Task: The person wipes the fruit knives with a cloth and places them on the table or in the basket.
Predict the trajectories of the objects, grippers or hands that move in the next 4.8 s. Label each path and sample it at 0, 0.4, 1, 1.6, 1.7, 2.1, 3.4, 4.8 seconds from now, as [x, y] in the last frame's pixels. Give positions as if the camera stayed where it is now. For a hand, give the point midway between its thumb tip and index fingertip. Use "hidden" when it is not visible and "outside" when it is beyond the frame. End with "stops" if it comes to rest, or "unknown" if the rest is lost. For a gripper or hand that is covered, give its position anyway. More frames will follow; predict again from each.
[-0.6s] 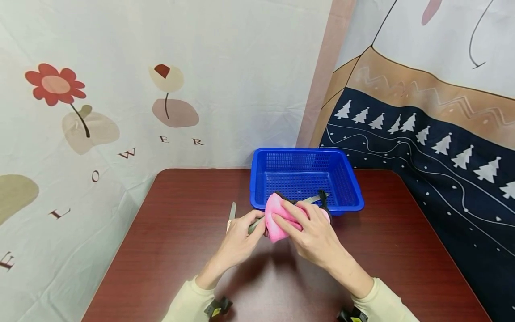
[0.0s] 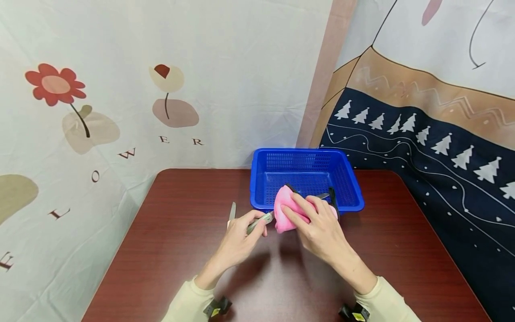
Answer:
pink cloth: [288, 209] [293, 206] [303, 201] [313, 195] [311, 196] [290, 211] [296, 206] [328, 214]
green-handled fruit knife: [266, 219] [267, 218] [269, 218] [269, 215] [270, 215] [266, 218] [268, 218] [275, 198]
left hand: [260, 224] [259, 225] [260, 225] [257, 224] [258, 224] [259, 222] [259, 224] [264, 203]
right hand: [283, 214] [286, 211] [296, 208] [307, 203] [305, 204] [286, 215] [289, 211] [321, 220]

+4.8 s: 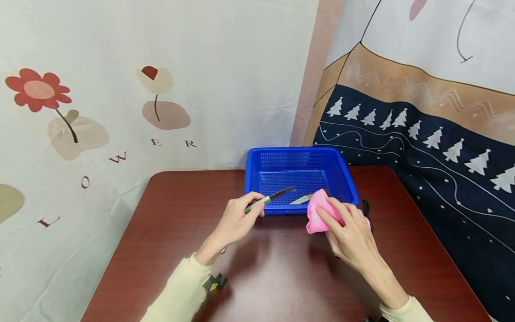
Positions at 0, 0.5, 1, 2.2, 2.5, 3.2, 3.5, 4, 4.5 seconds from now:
pink cloth: [322, 213] [327, 218] [328, 222] [324, 227] [322, 228] [318, 230] [312, 233] [304, 237] [294, 239]
green-handled fruit knife: [269, 199] [274, 183] [282, 170] [284, 190] stops
left hand: [258, 203] [264, 186] [270, 175] [279, 173] [279, 175] [266, 183] [251, 187] [227, 202] [219, 221]
right hand: [316, 218] [321, 223] [321, 227] [318, 232] [317, 233] [312, 235] [306, 238] [298, 240] [286, 241]

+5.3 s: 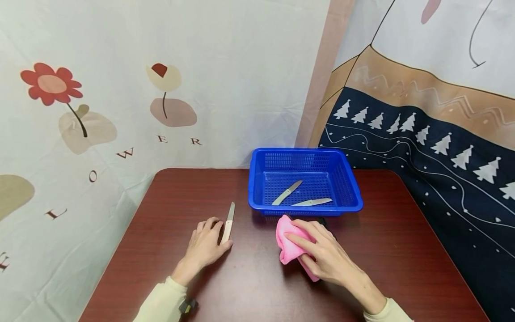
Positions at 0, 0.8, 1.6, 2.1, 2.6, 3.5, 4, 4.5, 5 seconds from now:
pink cloth: [291, 241] [291, 241] [291, 237] [291, 223] [288, 212] [279, 209] [290, 203] [303, 197] [301, 199]
white-handled fruit knife: [229, 224] [229, 222] [222, 212] [238, 201] [262, 204] [267, 206] stops
left hand: [218, 232] [213, 232] [207, 223] [221, 211] [246, 210] [257, 209] [258, 211] stops
right hand: [284, 245] [285, 246] [285, 240] [286, 226] [282, 217] [273, 213] [283, 208] [297, 203] [296, 206]

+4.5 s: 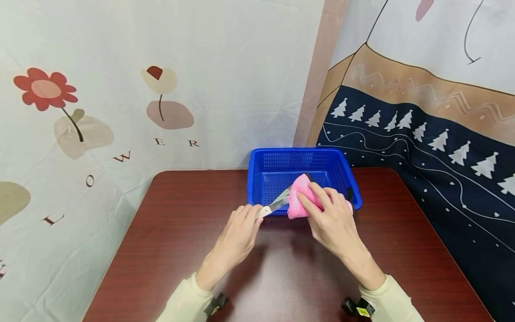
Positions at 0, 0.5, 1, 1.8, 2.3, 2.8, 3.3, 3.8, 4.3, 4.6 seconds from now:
pink cloth: [302, 197] [300, 198] [280, 215] [291, 206] [302, 199] [309, 196] [281, 216] [282, 214] [291, 207] [298, 203]
right hand: [296, 203] [295, 206] [274, 219] [285, 210] [295, 206] [302, 204] [277, 221] [277, 218] [285, 212] [291, 209]

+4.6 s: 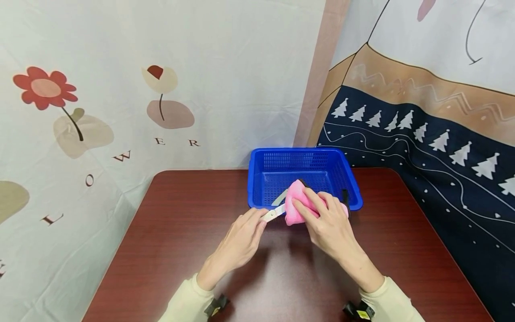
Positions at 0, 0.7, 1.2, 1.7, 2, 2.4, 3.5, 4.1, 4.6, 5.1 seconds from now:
pink cloth: [299, 203] [310, 198] [285, 217] [282, 217] [288, 211] [297, 205] [297, 207] [282, 217] [291, 208] [302, 201]
right hand: [292, 209] [304, 204] [280, 221] [278, 220] [284, 215] [290, 210] [292, 211] [279, 221] [287, 213] [296, 208]

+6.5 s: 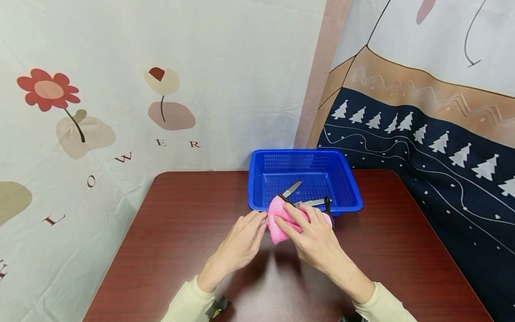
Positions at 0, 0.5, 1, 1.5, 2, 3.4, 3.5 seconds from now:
pink cloth: [282, 220] [291, 210] [303, 203] [318, 196] [319, 198] [284, 218] [285, 217]
right hand: [278, 224] [287, 215] [297, 209] [313, 203] [316, 205] [281, 223] [282, 221]

